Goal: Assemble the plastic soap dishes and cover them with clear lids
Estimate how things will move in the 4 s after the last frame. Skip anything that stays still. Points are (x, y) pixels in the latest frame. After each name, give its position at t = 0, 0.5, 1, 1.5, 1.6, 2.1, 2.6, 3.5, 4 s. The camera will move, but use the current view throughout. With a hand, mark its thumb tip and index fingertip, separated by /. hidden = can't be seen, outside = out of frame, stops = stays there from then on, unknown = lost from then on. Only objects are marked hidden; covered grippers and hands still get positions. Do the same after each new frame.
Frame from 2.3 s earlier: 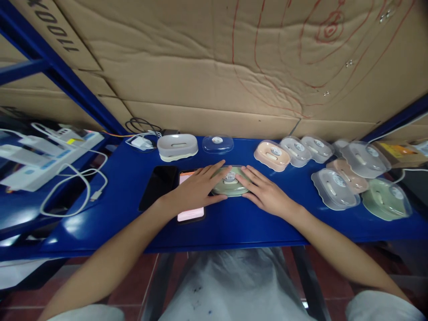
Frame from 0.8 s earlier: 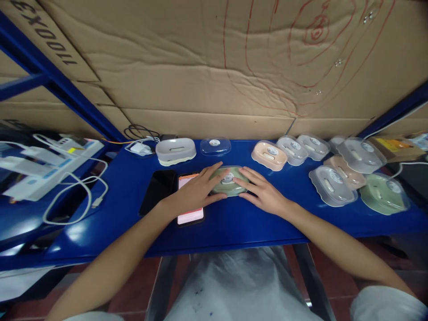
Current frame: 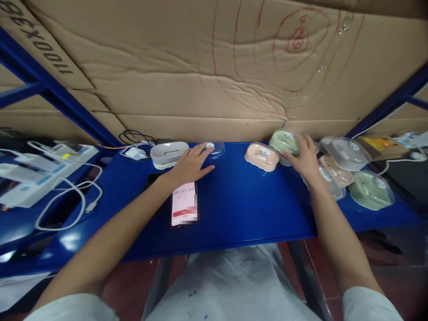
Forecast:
grey soap dish tray: (169, 152) (169, 152) (203, 158) (237, 163) (237, 161) (227, 169) (224, 178) (224, 181) (228, 185)
clear plastic lid: (213, 150) (228, 168) (239, 169) (237, 174) (237, 175) (237, 175) (237, 175) (257, 177) (229, 182)
cream soap dish base: (165, 165) (165, 165) (183, 162) (194, 160) (195, 161) (230, 189) (226, 191) (225, 193) hidden
left hand: (213, 166)/(213, 149) (201, 169)/(210, 159) (200, 169)/(204, 161) (196, 167)/(196, 161) (195, 169)/(195, 166) (222, 197)/(226, 194) (221, 194)/(226, 189) (217, 197)/(224, 186) (226, 198)/(233, 173)
right hand: (282, 150)/(295, 134) (242, 181)/(236, 165) (240, 181)/(237, 166) (240, 181)/(239, 173) (242, 177)/(243, 169) (239, 186)/(236, 178) (233, 201)/(230, 193) (257, 192)/(250, 168) (234, 201)/(226, 180)

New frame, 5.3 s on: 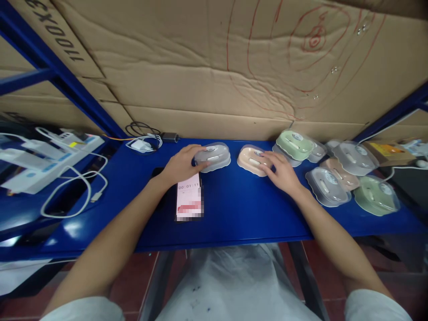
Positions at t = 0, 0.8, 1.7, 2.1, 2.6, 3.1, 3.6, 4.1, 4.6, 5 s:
green soap dish tray: (295, 144) (295, 144) (290, 143) (247, 155) (243, 162) (240, 177) (237, 173) (219, 148) (200, 145) (199, 145)
grey soap dish tray: (213, 157) (216, 157) (204, 148) (202, 149) (202, 149) (202, 149) (202, 149) (202, 149) hidden hidden
peach soap dish tray: (254, 160) (245, 167) (253, 157) (253, 157) (253, 157) (253, 157) (253, 157) (253, 157) (257, 158) (245, 175)
grey soap dish tray: (288, 156) (288, 156) (288, 156) (288, 156) (288, 156) (288, 156) (288, 156) (288, 156) (288, 156) (280, 151)
clear plastic lid: (213, 153) (201, 144) hidden hidden hidden hidden hidden hidden hidden hidden
clear plastic lid: (255, 157) (241, 146) stops
clear plastic lid: (296, 141) (296, 141) (291, 140) (247, 152) (243, 157) (254, 153) (252, 147) stops
cream soap dish base: hidden (219, 170) (218, 163) (217, 164) (211, 163) (214, 158) stops
cream soap dish base: (253, 170) (244, 180) stops
cream soap dish base: hidden hidden hidden hidden hidden (243, 190) (238, 185) (234, 188) (233, 172) (230, 176)
left hand: (208, 162)/(206, 150) (214, 166)/(217, 161) (209, 160)/(211, 158) (217, 169)/(222, 160) (227, 182)/(236, 173) (228, 189)/(234, 183) (229, 182)/(233, 179) (215, 161)/(218, 155) (210, 161)/(212, 152) (229, 193)/(231, 185)
right hand: (262, 165)/(260, 155) (252, 175)/(248, 171) (286, 150)/(299, 135) (252, 167)/(253, 148) (254, 169)/(250, 154) (256, 163)/(262, 146) (249, 183)/(245, 171) (237, 203)/(230, 188) (270, 161)/(267, 155) (284, 153)/(288, 146)

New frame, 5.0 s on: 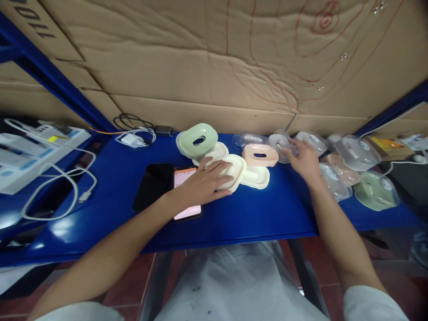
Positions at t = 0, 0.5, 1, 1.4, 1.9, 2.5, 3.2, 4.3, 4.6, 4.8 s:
peach soap dish tray: (260, 155) (260, 155) (260, 155) (260, 155) (260, 155) (260, 155) (260, 155) (244, 180) (239, 177) (230, 160)
grey soap dish tray: (284, 146) (280, 144) (268, 142) (250, 151) stops
grey soap dish tray: (312, 143) (312, 143) (312, 143) (306, 143) (307, 143) (296, 145) (289, 141) (278, 137) stops
grey soap dish tray: (334, 182) (334, 182) (334, 182) (334, 182) (334, 182) (334, 182) (334, 182) (326, 180) (302, 163) (276, 155)
clear plastic lid: (313, 140) (313, 140) (313, 140) (307, 140) (308, 140) (297, 142) hidden (308, 146) stops
clear plastic lid: (335, 178) (335, 178) (335, 178) (335, 178) (335, 178) (335, 178) (335, 178) (327, 177) (303, 160) (278, 152)
cream soap dish base: (229, 172) (221, 158) (219, 160) (217, 161) (220, 161) (211, 148) stops
left hand: (230, 190)/(232, 182) (211, 165)/(217, 161) (213, 161)/(215, 160) (216, 157)/(217, 160) (219, 163)/(220, 165) (224, 171)/(225, 174) (224, 171)/(225, 174) (231, 184)/(234, 181) (232, 182)/(231, 180) (227, 172)/(226, 170)
right hand: (286, 148)/(289, 140) (274, 158)/(274, 150) (273, 152)/(270, 148) (295, 147)/(303, 134) (299, 151)/(311, 138) (295, 136)/(308, 135) (283, 144)/(288, 145) (312, 185)/(329, 172) (299, 174)/(307, 158) (278, 165)/(282, 148)

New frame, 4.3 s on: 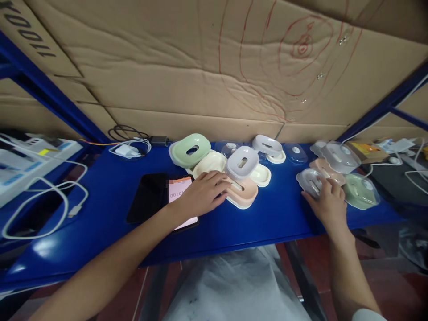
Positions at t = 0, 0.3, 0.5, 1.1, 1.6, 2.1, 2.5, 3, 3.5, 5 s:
peach soap dish tray: (239, 186) (234, 184) (225, 167) (196, 165) (186, 171) (186, 171) (193, 172) (186, 163) (200, 154) (196, 147)
grey soap dish tray: (314, 183) (291, 168) (267, 161) (244, 162) (235, 170) (237, 166) (243, 146) (271, 170) stops
grey soap dish tray: (340, 157) (340, 157) (340, 157) (340, 157) (340, 157) (340, 157) (340, 157) (340, 154) (320, 149) (252, 148)
clear plastic lid: (315, 180) (292, 165) (269, 159) (245, 160) (302, 185) stops
left hand: (227, 191)/(230, 187) (228, 188)/(227, 186) (222, 179)/(221, 177) (224, 183)/(232, 172) (223, 184)/(229, 179) (219, 175)/(225, 168) (199, 180)/(202, 179) (203, 169)/(208, 170) (197, 171)/(217, 166) (210, 169)/(216, 164)
right hand: (303, 188)/(318, 175) (290, 178)/(297, 164) (270, 171)/(273, 155) (250, 168)/(254, 162) (243, 182)/(240, 172) (237, 182)/(233, 171) (249, 163)/(243, 153) (329, 152)/(349, 140) (312, 157)/(324, 143) (259, 149)/(259, 147)

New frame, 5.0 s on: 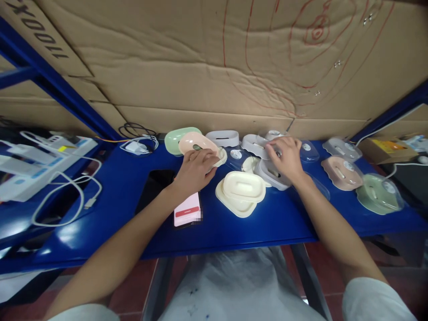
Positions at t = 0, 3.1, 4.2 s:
peach soap dish tray: (342, 173) (329, 163) (255, 135)
left hand: (215, 167)/(220, 162) (216, 166)/(216, 168) (216, 167)/(217, 171)
right hand: (266, 147)/(265, 144) (317, 155)/(328, 152) (360, 184)/(385, 174)

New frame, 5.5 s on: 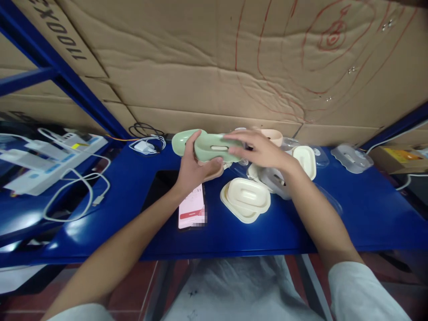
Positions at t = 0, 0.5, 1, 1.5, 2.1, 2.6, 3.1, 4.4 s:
peach soap dish tray: (211, 169) (209, 167) (207, 164) (206, 162) (182, 138) (162, 148) (184, 139) (174, 165)
green soap dish tray: (217, 147) (245, 120) (270, 131) stops
cream soap dish base: (219, 161) (222, 154) (230, 159) (232, 159) (231, 163) stops
right hand: (229, 150)/(222, 140) (253, 128)/(250, 129) (238, 162)/(232, 154) (243, 169)/(238, 168) (233, 178)/(229, 171) (354, 126)/(356, 123) (337, 163)/(359, 153) unknown

